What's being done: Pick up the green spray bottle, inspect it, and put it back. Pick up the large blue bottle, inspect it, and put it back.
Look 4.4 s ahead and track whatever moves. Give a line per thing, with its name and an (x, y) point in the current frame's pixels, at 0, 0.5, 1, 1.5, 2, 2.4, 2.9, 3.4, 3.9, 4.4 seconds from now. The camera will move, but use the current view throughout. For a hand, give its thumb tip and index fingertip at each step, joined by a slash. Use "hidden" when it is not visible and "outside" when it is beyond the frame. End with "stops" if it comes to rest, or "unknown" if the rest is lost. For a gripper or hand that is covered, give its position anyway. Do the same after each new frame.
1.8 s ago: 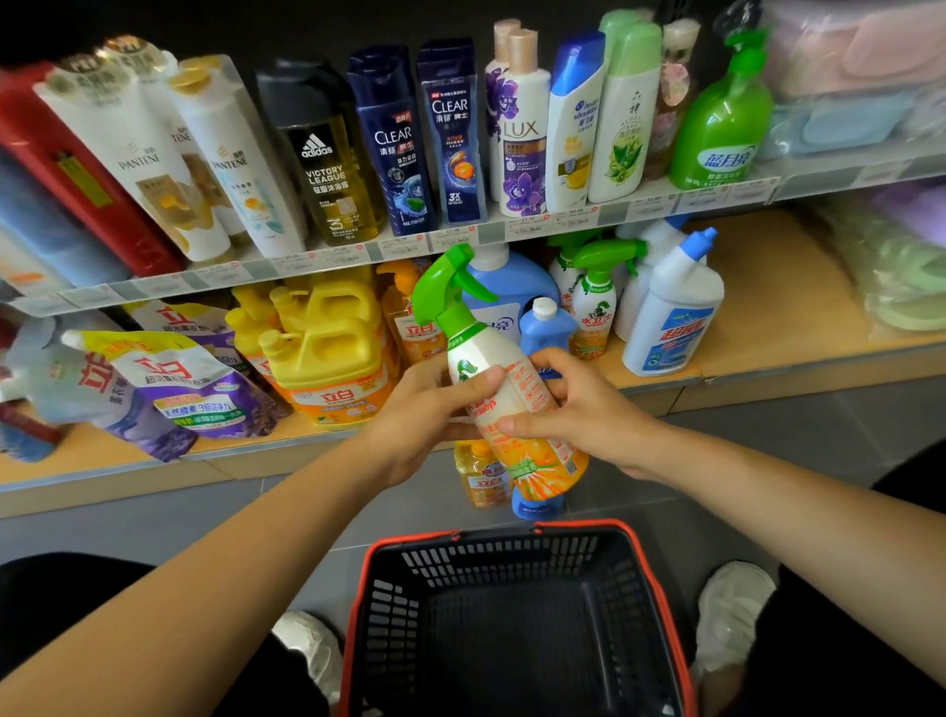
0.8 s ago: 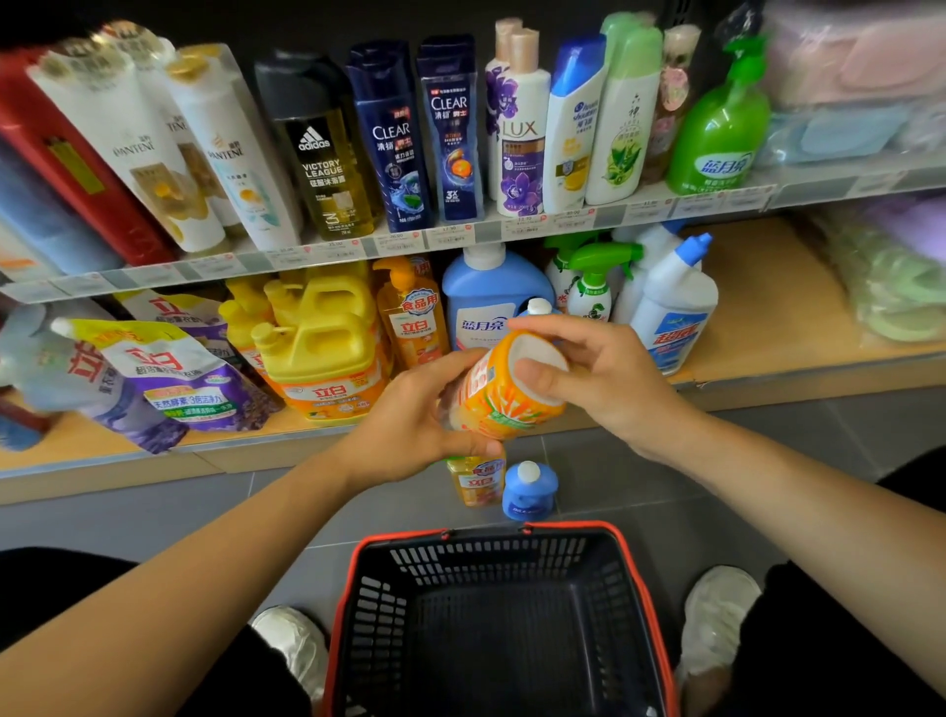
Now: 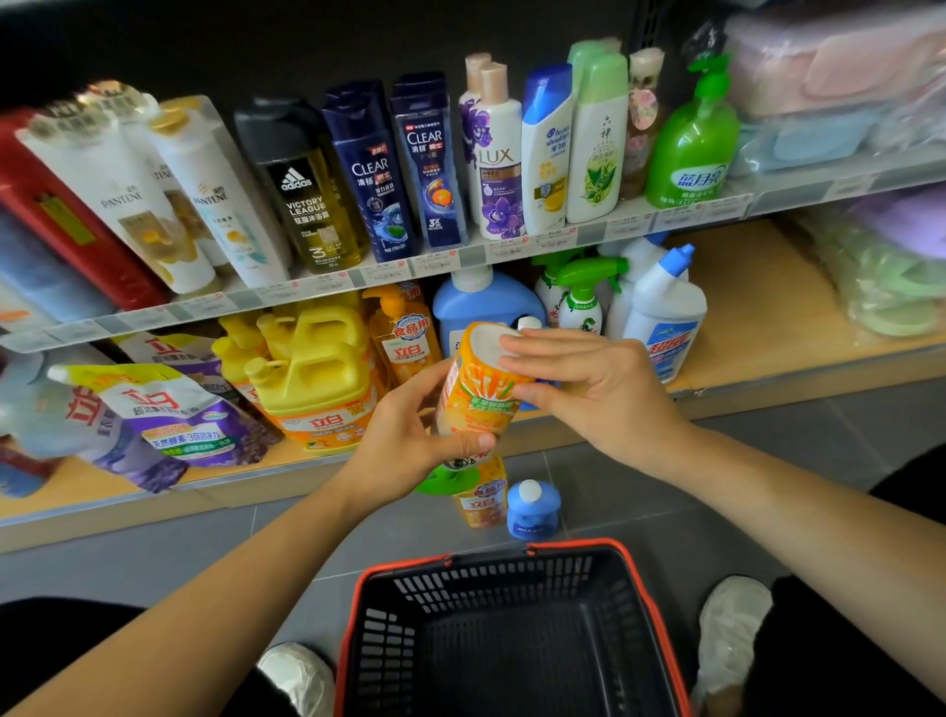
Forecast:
green-trigger spray bottle: (473, 405) (447, 386) (518, 375) (614, 431) (598, 481) (600, 490) stops
small blue detergent bottle: (529, 327) (529, 327) (529, 327) (529, 327) (533, 351) (527, 349) (547, 354) (488, 366) (468, 345) (462, 316)
left hand: (489, 436)/(472, 365) (444, 368)/(447, 356) (494, 388)/(506, 415) (531, 375)/(529, 363) (537, 359)/(536, 318) (519, 345)/(512, 329) (467, 300)/(487, 279) (434, 304)/(434, 277) (432, 279)/(444, 258) (438, 294)/(440, 276)
right hand: (518, 390)/(508, 351) (524, 481)/(513, 434) (608, 364)/(593, 339) (589, 398)/(591, 377) (610, 478)/(593, 456) (570, 431)/(582, 382) (533, 405)/(527, 360) (492, 408)/(490, 348) (483, 386)/(488, 326) (507, 400)/(509, 347)

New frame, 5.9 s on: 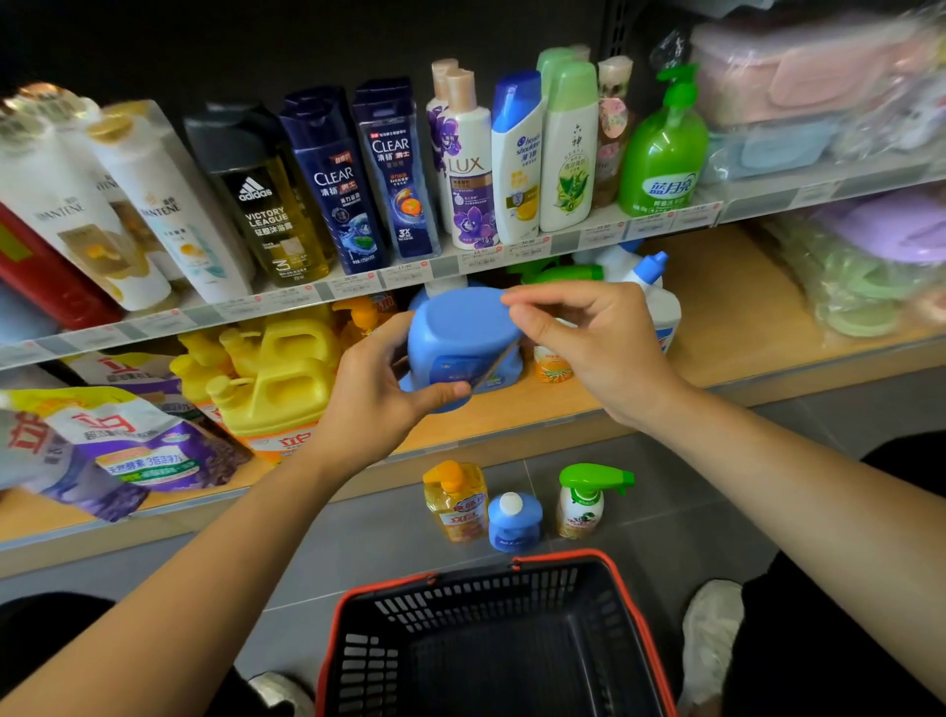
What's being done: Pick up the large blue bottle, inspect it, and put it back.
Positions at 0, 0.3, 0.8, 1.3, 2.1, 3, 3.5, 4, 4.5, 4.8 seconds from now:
small blue detergent bottle: (461, 343) (465, 345) (448, 332) (446, 328) (480, 335) (464, 321) (504, 352) (531, 448) (530, 473) (530, 481)
large blue detergent jug: (495, 370) (495, 370) (495, 370) (495, 370) (495, 370) (495, 370) (495, 370) (495, 370) (437, 325) (446, 330)
left hand: (468, 384)/(449, 312) (468, 388)/(452, 309) (459, 347)/(440, 309) (462, 352)/(379, 267) (422, 333)/(400, 296) (390, 327)/(394, 316) (442, 375)/(437, 389) (454, 351)/(427, 297) (462, 367)/(438, 322) (478, 353)/(417, 306)
right hand: (515, 315)/(509, 292) (524, 306)/(513, 290) (500, 387)/(490, 320) (494, 390)/(500, 320) (529, 328)/(542, 292) (537, 310)/(535, 314) (545, 313)/(547, 304) (524, 433)/(529, 415) (535, 472)/(541, 452) (537, 480)/(535, 464)

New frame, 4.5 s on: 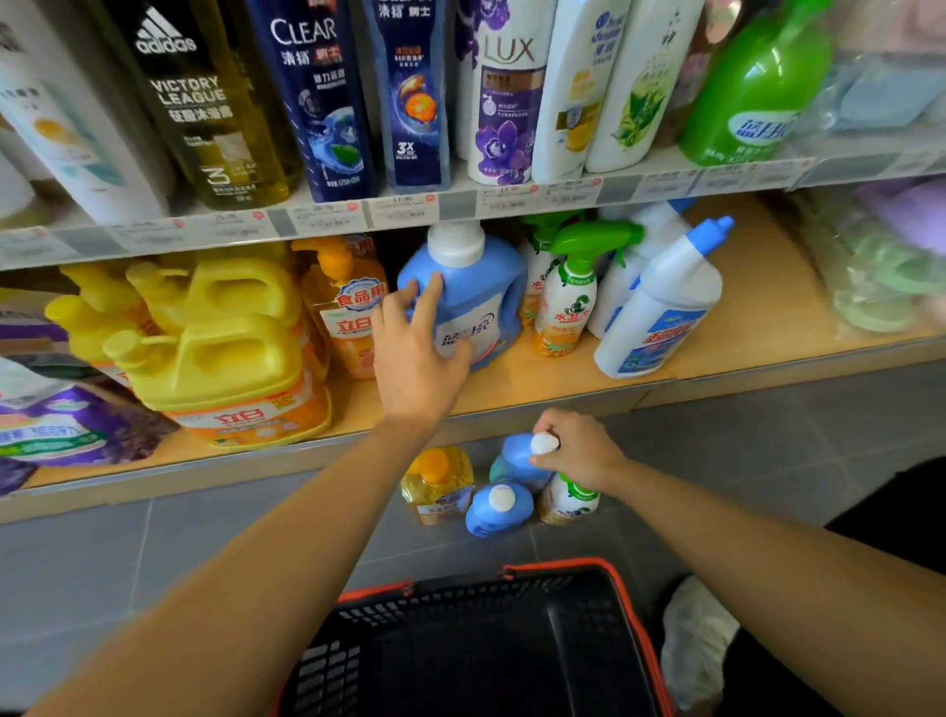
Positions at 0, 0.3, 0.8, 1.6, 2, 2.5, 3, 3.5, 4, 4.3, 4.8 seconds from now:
small blue detergent bottle: (523, 461) (522, 468) (534, 489) stops
large blue detergent jug: (464, 297) (473, 303) (510, 330) hidden hidden hidden hidden hidden hidden hidden hidden
left hand: (461, 338)/(434, 278) (481, 322)/(406, 254) (480, 357)/(435, 285) (501, 429)/(464, 319) (481, 332)/(402, 267) (481, 357)/(454, 272) (442, 282)/(401, 253) (455, 259)/(467, 226) (532, 421)/(514, 373) (542, 472)/(499, 344) (521, 442)/(507, 396)
right hand: (531, 463)/(540, 441) (532, 472)/(530, 452) (529, 378)/(542, 328) (587, 390)/(619, 366) (524, 437)/(620, 427) (547, 460)/(581, 439) (514, 445)/(626, 431) (583, 408)/(649, 425) (731, 282)/(746, 341) (758, 240)/(750, 299) (737, 268)/(693, 264)

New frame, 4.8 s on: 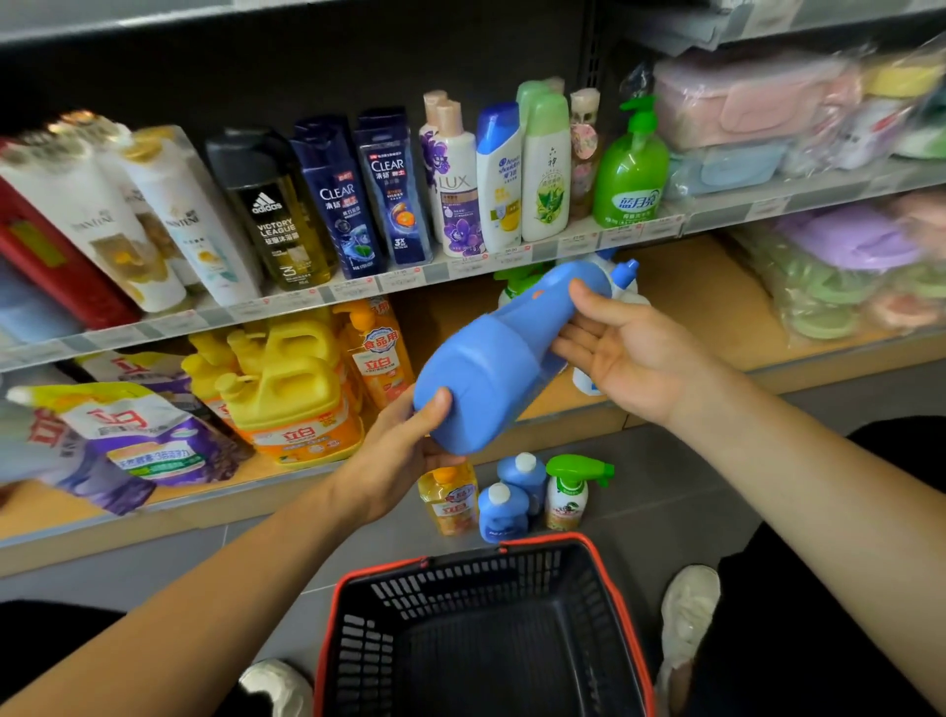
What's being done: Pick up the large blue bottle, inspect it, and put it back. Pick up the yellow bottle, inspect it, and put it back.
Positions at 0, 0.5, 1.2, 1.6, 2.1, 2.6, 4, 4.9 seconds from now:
large blue detergent jug: (506, 359) (490, 408) (525, 450) (543, 426) (545, 503) (526, 523) (451, 335) (448, 329)
left hand: (453, 388)/(466, 384) (462, 432)/(465, 405) (499, 509)/(480, 408) (468, 557)/(500, 501) (440, 442)/(447, 432) (432, 406)/(428, 385) (405, 343)/(382, 323) (409, 373)/(355, 334)
right hand: (564, 287)/(545, 288) (571, 291)/(553, 291) (574, 298)/(558, 295) (569, 311)/(560, 315) (521, 391)/(535, 400) (517, 461)/(563, 467) (478, 360)/(500, 319) (470, 346)/(493, 311)

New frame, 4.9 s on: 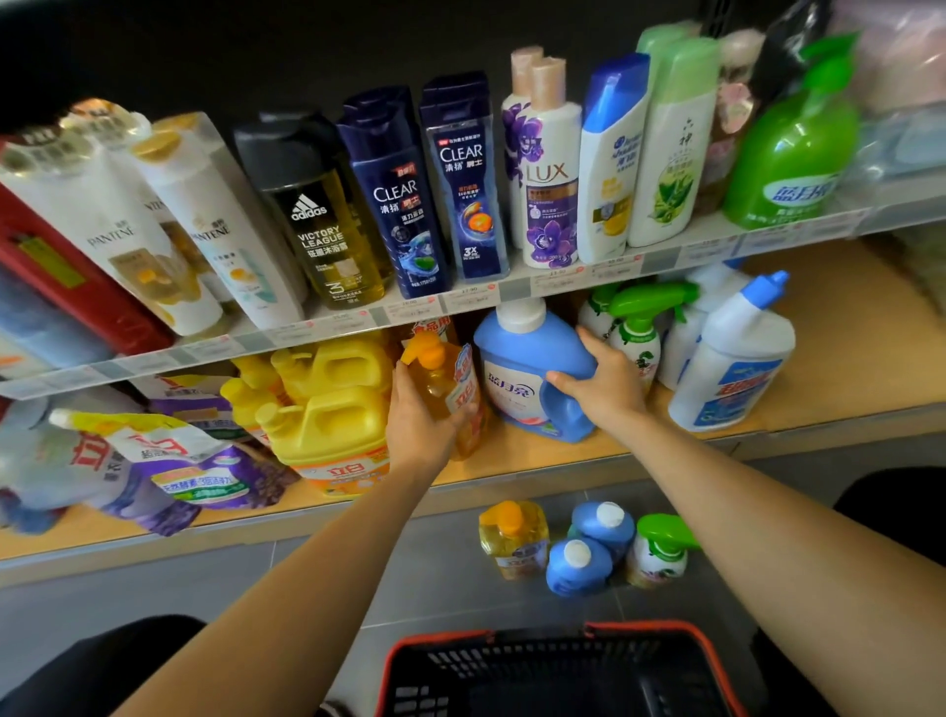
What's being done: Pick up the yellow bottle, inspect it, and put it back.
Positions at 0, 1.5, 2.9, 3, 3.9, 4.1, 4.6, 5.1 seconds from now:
large blue detergent jug: (535, 374) (567, 357) stops
yellow dish soap pump bottle: (446, 392) (562, 479) (575, 525) (567, 535) (576, 542) (576, 531) (573, 580) (579, 598)
left hand: (473, 405)/(411, 356) (523, 464)/(513, 420) (423, 342)/(452, 310) (420, 339)/(449, 315) (477, 381)/(473, 332) (477, 395)/(468, 325) (480, 384)/(484, 334) (490, 385)/(498, 326)
right hand: (547, 374)/(576, 330) (560, 512)/(558, 394) (567, 484)/(547, 392) (566, 484)/(539, 397) (557, 487)/(537, 388) (562, 477)/(540, 377) (562, 492)/(526, 414) (568, 495)/(526, 421)

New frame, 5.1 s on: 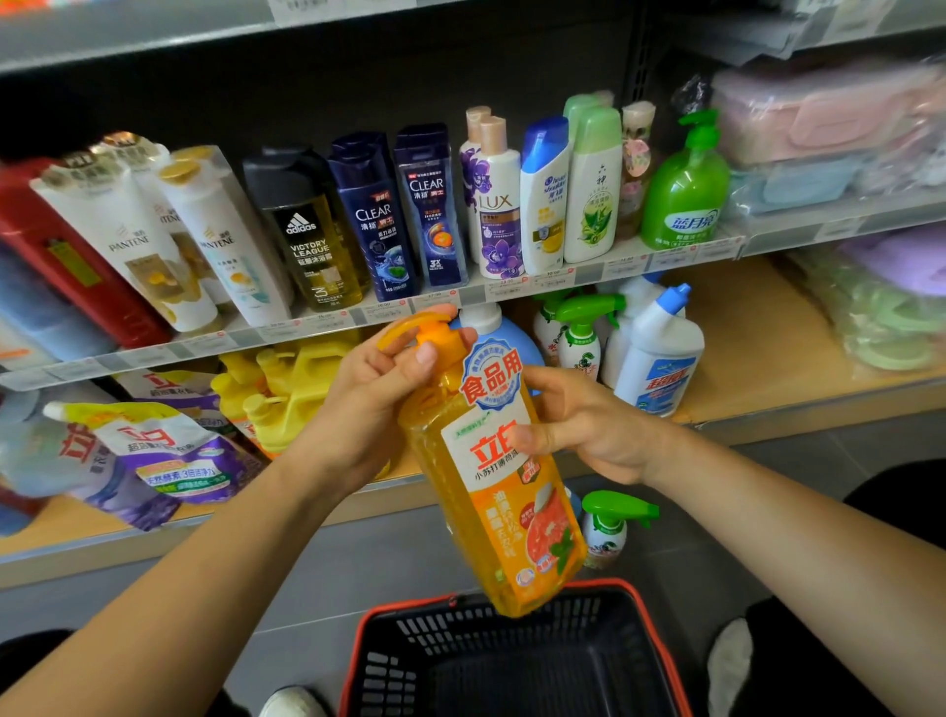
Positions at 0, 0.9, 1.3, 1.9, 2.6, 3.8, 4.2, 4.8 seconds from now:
yellow dish soap pump bottle: (492, 469) (522, 375) (506, 350) (501, 428) (508, 419) (516, 376) (420, 422) (302, 543)
left hand: (441, 347)/(452, 314) (520, 479)/(508, 441) (480, 405)/(441, 386) (518, 439)/(505, 355) (474, 392)/(484, 340) (474, 488)/(479, 469) (347, 431)/(349, 443) (344, 480)/(332, 474)
right hand: (502, 437)/(473, 386) (548, 340)/(539, 330) (553, 338)/(542, 383) (500, 473)/(493, 400) (503, 436)/(505, 365) (535, 353)/(575, 284) (479, 412)/(487, 413) (419, 408)/(428, 407)

